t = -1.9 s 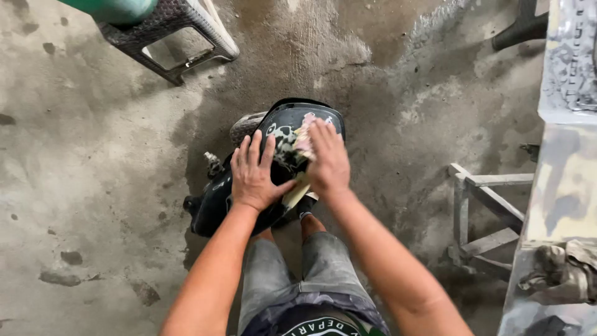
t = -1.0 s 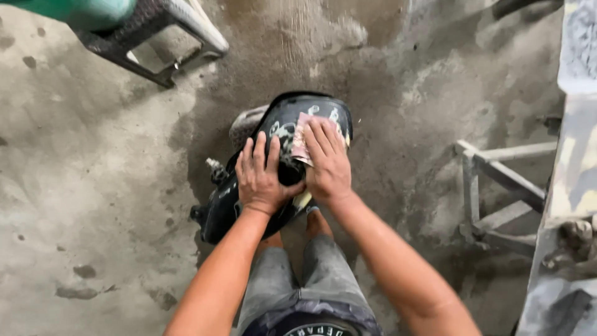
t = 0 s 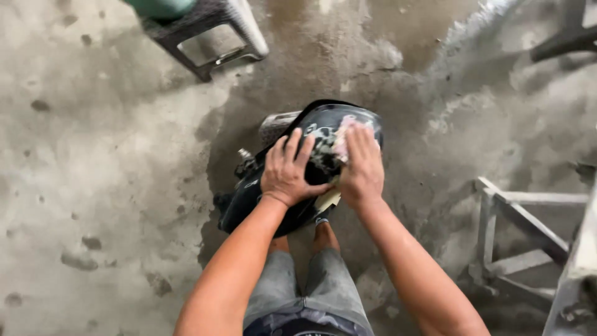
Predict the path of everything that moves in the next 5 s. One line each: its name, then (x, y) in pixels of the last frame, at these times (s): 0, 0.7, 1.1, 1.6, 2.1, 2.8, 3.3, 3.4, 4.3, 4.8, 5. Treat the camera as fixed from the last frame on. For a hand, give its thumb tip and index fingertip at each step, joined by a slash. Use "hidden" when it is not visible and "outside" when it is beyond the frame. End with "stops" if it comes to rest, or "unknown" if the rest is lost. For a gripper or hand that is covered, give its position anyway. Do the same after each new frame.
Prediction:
pinkish sandpaper sheet: (350, 138) (343, 133) (338, 137) (363, 135) (339, 138) (354, 134) (330, 143) (343, 137) (370, 127) (343, 138) (365, 126)
right hand: (359, 150)/(358, 124) (349, 141)/(345, 117) (348, 146)/(342, 121) (354, 145)/(343, 119) (348, 144)/(344, 125) (361, 143)/(356, 124) (338, 157)/(332, 134) (349, 156)/(334, 131) (371, 133)/(369, 116) (352, 144)/(344, 125) (364, 142)/(356, 118)

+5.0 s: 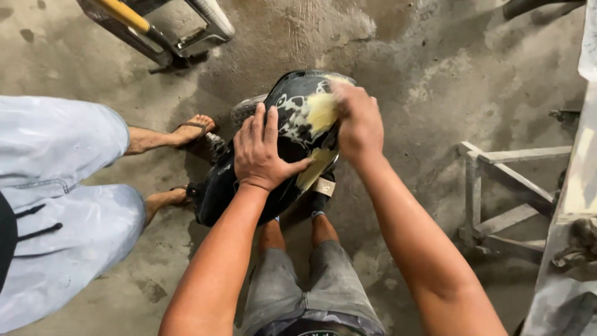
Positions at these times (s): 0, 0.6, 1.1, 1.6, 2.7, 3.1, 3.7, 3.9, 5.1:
pinkish sandpaper sheet: (338, 99) (314, 111) (340, 103) (323, 110) (324, 109) (316, 112) (331, 99) (325, 107) (339, 98)
right hand: (338, 117)/(327, 91) (318, 134)/(309, 104) (333, 116)/(320, 96) (337, 117)/(329, 98) (344, 116)/(328, 94) (327, 122)/(314, 100) (339, 118)/(325, 85) (327, 130)/(311, 100) (347, 115)/(342, 92)

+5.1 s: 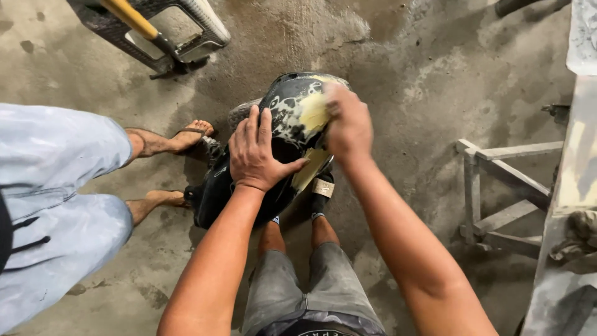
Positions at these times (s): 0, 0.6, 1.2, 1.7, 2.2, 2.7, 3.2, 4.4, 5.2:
pinkish sandpaper sheet: (333, 98) (331, 100) (299, 113) (334, 96) (308, 119) (322, 107) (337, 100) (311, 109) (330, 94)
left hand: (307, 162)/(266, 109) (304, 159)/(264, 108) (306, 157)/(270, 109) (304, 161)/(269, 105) (302, 160)/(265, 103) (305, 160)/(265, 105) (304, 159)/(268, 102) (301, 164)/(267, 107) (301, 163)/(278, 112)
right hand: (342, 115)/(336, 92) (321, 116)/(301, 91) (302, 132)/(290, 107) (331, 106)/(325, 92) (314, 132)/(306, 103) (316, 124)/(306, 98) (335, 107)/(335, 90) (317, 133)/(300, 104) (322, 116)/(312, 92)

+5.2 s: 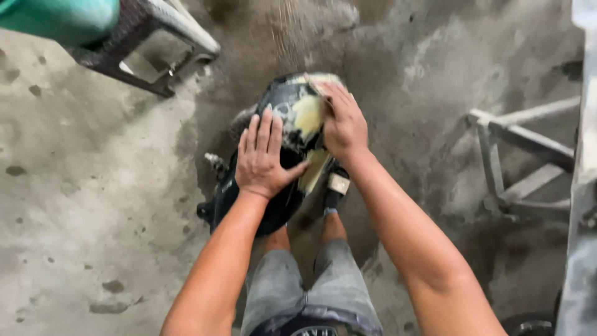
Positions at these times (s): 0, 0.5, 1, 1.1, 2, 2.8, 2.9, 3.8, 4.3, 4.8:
pinkish sandpaper sheet: (324, 93) (308, 123) (328, 88) (322, 94) (331, 123) (328, 139) (327, 145) (328, 129) (329, 116) (324, 140)
left hand: (306, 165)/(275, 119) (305, 162)/(269, 116) (305, 163)/(265, 117) stops
right hand: (319, 116)/(305, 94) (314, 146)/(297, 120) (320, 106)/(311, 95) (327, 113)/(326, 92) (321, 126)/(339, 107) (329, 107)/(344, 108) (323, 122)/(338, 120) (331, 100)/(344, 105) (330, 88)/(344, 96) (324, 121)/(337, 124)

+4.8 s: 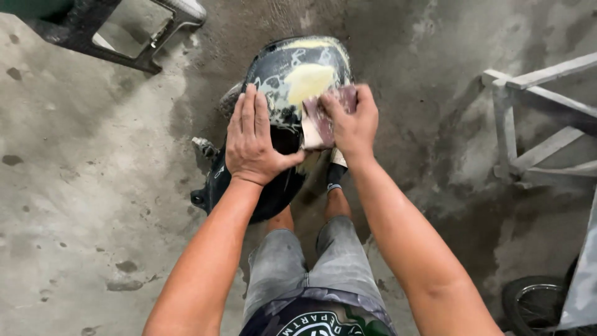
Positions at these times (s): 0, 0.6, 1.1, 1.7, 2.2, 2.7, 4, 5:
pinkish sandpaper sheet: (326, 118) (332, 87) (322, 110) (326, 106) (331, 82) (318, 101) (321, 108) (320, 98)
left hand: (303, 148)/(256, 90) (306, 152)/(257, 93) (305, 151)/(255, 92) (307, 151)/(256, 93) (307, 152)/(257, 94) (307, 150)/(255, 93) (311, 153)/(258, 92) (313, 158)/(256, 94)
right hand: (325, 95)/(341, 97) (331, 53)/(347, 63) (322, 79)/(343, 86) (326, 73)/(347, 81) (330, 49)/(346, 57) (318, 66)/(339, 69) (318, 80)/(337, 83) (318, 63)/(331, 69)

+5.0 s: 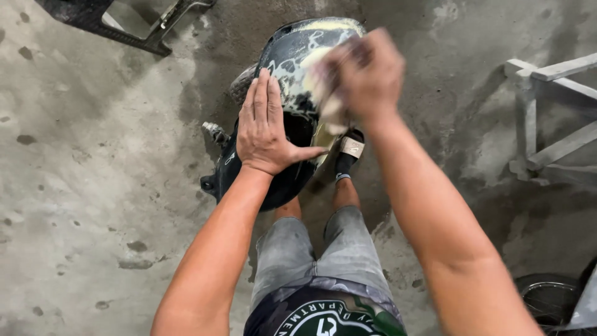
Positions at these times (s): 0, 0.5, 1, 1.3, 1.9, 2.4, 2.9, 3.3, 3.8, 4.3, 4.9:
pinkish sandpaper sheet: (336, 84) (323, 104) (344, 86) (356, 81) (341, 84) (309, 107) (331, 69) (306, 108) (344, 77) (319, 94) (332, 98)
right hand: (336, 45)/(350, 53) (312, 82)/(336, 74) (347, 46)/(365, 47) (356, 45)/(379, 52) (341, 45)/(355, 53) (294, 88)/(317, 70) (333, 31)/(351, 32) (291, 90)/(310, 70) (345, 42)/(364, 52) (314, 68)/(329, 64) (326, 73)/(345, 73)

